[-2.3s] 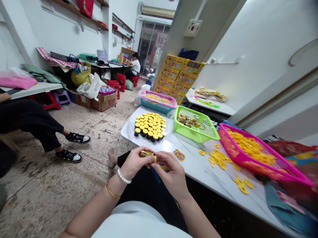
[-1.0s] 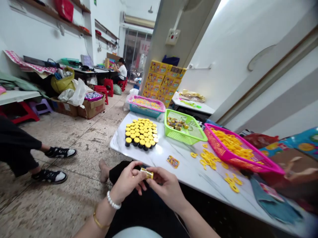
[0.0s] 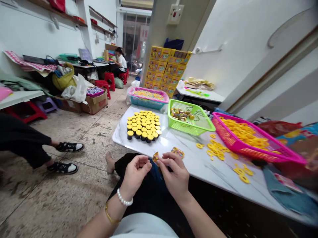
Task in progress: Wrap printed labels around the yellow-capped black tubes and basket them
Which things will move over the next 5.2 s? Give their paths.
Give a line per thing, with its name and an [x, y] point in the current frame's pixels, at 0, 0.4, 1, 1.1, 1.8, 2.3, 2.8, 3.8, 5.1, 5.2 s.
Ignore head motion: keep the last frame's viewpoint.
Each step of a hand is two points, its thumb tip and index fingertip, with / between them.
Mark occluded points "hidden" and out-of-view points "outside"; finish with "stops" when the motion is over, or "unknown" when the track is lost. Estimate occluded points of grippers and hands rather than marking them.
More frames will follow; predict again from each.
yellow-capped black tube: [150, 138] [150, 138] [150, 138] [150, 138] [150, 139] [156, 160] [151, 163] [152, 161] [155, 165] [157, 168]
printed yellow label: [156, 157] [146, 165] [148, 160] [146, 160] [134, 153] [136, 157] [141, 160] [141, 157] [143, 161] [144, 159]
left hand: [152, 162]/[149, 159] [147, 161]/[144, 164] [146, 163]/[149, 164] [146, 162]/[146, 163] [133, 153]/[133, 155] [134, 155]/[134, 159] [137, 157]/[137, 162] [142, 158]/[139, 163] [144, 154]/[141, 159] [143, 151]/[141, 156]
right hand: [161, 161]/[159, 161] [147, 162]/[146, 168] [150, 164]/[151, 176] [147, 164]/[149, 176] [149, 142]/[150, 141] [154, 152]/[150, 153] [145, 155]/[146, 162] [145, 159]/[145, 160] [149, 156]/[150, 163] [153, 158]/[151, 160]

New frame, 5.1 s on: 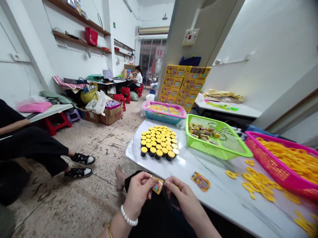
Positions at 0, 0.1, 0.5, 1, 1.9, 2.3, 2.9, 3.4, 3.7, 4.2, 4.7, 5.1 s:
yellow-capped black tube: [172, 194] [174, 198] [175, 184] [161, 185] [185, 214] [187, 226] [175, 212] [163, 201] [157, 205] [161, 205] [161, 203] [158, 206]
printed yellow label: [157, 185] [159, 183] [156, 180] [152, 179] [166, 192] [169, 205] [165, 195] [162, 193] [155, 196] [163, 201] [163, 199] [161, 202]
left hand: [158, 177]/[155, 182] [158, 174]/[155, 179] [155, 174]/[153, 175] [151, 174]/[148, 177] [164, 184]/[160, 186] [169, 197]/[165, 195] [172, 204]/[168, 195] [169, 201]/[169, 192] [167, 198]/[168, 199] [166, 192]/[165, 199] [165, 194]/[164, 196] [163, 188]/[160, 197]
right hand: [164, 181]/[165, 189] [170, 184]/[166, 185] [176, 185]/[178, 176] [163, 189]/[165, 181] [181, 209]/[186, 198] [182, 218]/[186, 203] [175, 212]/[177, 195] [171, 206]/[174, 198] [167, 202]/[168, 209] [166, 209]/[170, 199] [165, 200]/[168, 201] [163, 208]/[162, 196]

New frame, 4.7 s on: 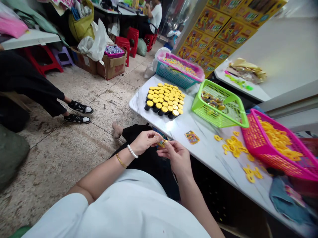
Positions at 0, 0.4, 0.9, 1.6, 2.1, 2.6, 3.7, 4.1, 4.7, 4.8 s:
printed yellow label: hidden hidden hidden hidden hidden hidden hidden [166, 136] [154, 136] [153, 132]
printed yellow label: hidden hidden hidden hidden hidden hidden hidden [170, 138] [159, 139] [170, 134]
left hand: [165, 137]/[162, 140] [161, 135]/[156, 141] [161, 142]/[163, 142] [163, 137]/[160, 143] [161, 138]/[156, 146] [161, 140]/[161, 146] [164, 142]/[161, 145] [165, 136]/[161, 134] [157, 129]/[154, 133] [155, 127]/[152, 132]
right hand: [163, 142]/[163, 143] [158, 147]/[158, 140] [163, 146]/[165, 141] [162, 145]/[163, 138] [160, 145]/[158, 141] [160, 146]/[158, 143] [196, 129]/[194, 133] [174, 134]/[175, 136] [157, 135]/[158, 141] [169, 131]/[169, 136]

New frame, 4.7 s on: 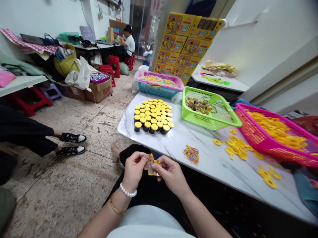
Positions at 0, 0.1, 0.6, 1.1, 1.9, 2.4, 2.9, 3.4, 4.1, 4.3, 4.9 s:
yellow-capped black tube: [154, 128] [154, 128] [154, 128] [154, 128] [154, 128] [154, 128] [154, 133] [151, 150] [152, 150] [150, 152] [152, 150]
printed yellow label: [150, 163] [147, 159] [151, 166] [158, 159] [156, 160] [143, 152] [141, 144] [142, 150] [138, 151] [140, 153] [140, 154]
printed yellow label: [155, 169] [164, 158] [177, 146] stops
left hand: [150, 154]/[149, 158] [148, 153]/[146, 157] [152, 158]/[151, 163] [148, 155]/[151, 163] [150, 156]/[152, 164] [141, 148]/[141, 153] [137, 145]/[137, 144] [142, 148]/[141, 148] [137, 147]/[137, 151] stops
right hand: [152, 163]/[156, 167] [164, 153]/[165, 158] [155, 159]/[155, 169] [163, 155]/[164, 169] [160, 158]/[163, 172] [156, 138]/[156, 133] [149, 135]/[153, 132] [151, 152]/[151, 146] [148, 153]/[151, 147] stops

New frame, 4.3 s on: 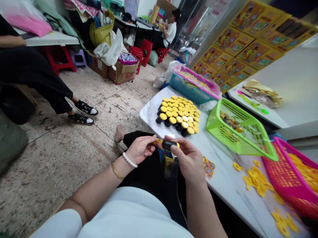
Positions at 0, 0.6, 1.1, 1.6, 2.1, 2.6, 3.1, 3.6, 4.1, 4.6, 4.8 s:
yellow-capped black tube: [170, 145] [173, 145] [167, 147] [163, 152] [165, 153] [165, 150] [166, 157] hidden hidden hidden hidden
printed yellow label: [158, 143] [158, 144] [160, 143] [160, 150] [162, 152] [163, 149] [164, 152] hidden hidden hidden hidden
printed yellow label: [195, 151] [195, 151] [195, 151] [195, 151] [195, 151] [195, 151] [195, 151] [195, 151] [194, 150] [166, 160] [170, 155]
left hand: [159, 136]/[156, 141] [158, 136]/[157, 142] [158, 136]/[156, 137] [172, 157]/[167, 151] [174, 157]/[169, 154] [171, 154]/[170, 151] [168, 147]/[164, 157] [169, 150]/[170, 157] [169, 153]/[166, 157] [174, 152]/[169, 154] [165, 145]/[162, 145]
right hand: [171, 145]/[173, 142] [172, 143]/[175, 142] [162, 149]/[169, 144] [167, 157]/[168, 150] [169, 160]/[171, 154] [165, 154]/[166, 154] [168, 159]/[171, 155] [223, 137]/[221, 133] [194, 149]/[193, 149] [175, 160]/[171, 159] [177, 156]/[175, 155]

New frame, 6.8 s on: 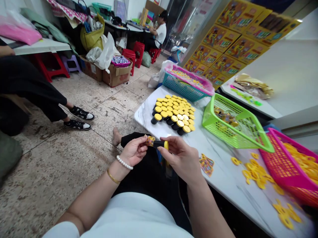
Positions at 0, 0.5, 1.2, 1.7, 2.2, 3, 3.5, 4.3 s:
printed yellow label: [151, 141] [152, 143] [154, 147] [155, 152] [157, 160] [165, 166] [173, 171] [186, 180]
yellow-capped black tube: [160, 144] [162, 144] [159, 149] [158, 155] [160, 163] [165, 168] [186, 177] [181, 181]
left hand: [147, 136]/[148, 139] [151, 139]/[149, 141] [158, 146]/[159, 144] [162, 150]/[160, 152] [163, 151]/[161, 157] [169, 160]/[160, 164] [192, 177]/[187, 174] [191, 176]/[181, 179]
right hand: [159, 147]/[163, 141] [160, 143]/[165, 143] [159, 154]/[162, 147] [160, 159]/[160, 153] [162, 166]/[161, 157] [167, 171]/[169, 169] [189, 179]/[190, 177] [188, 186]/[188, 179]

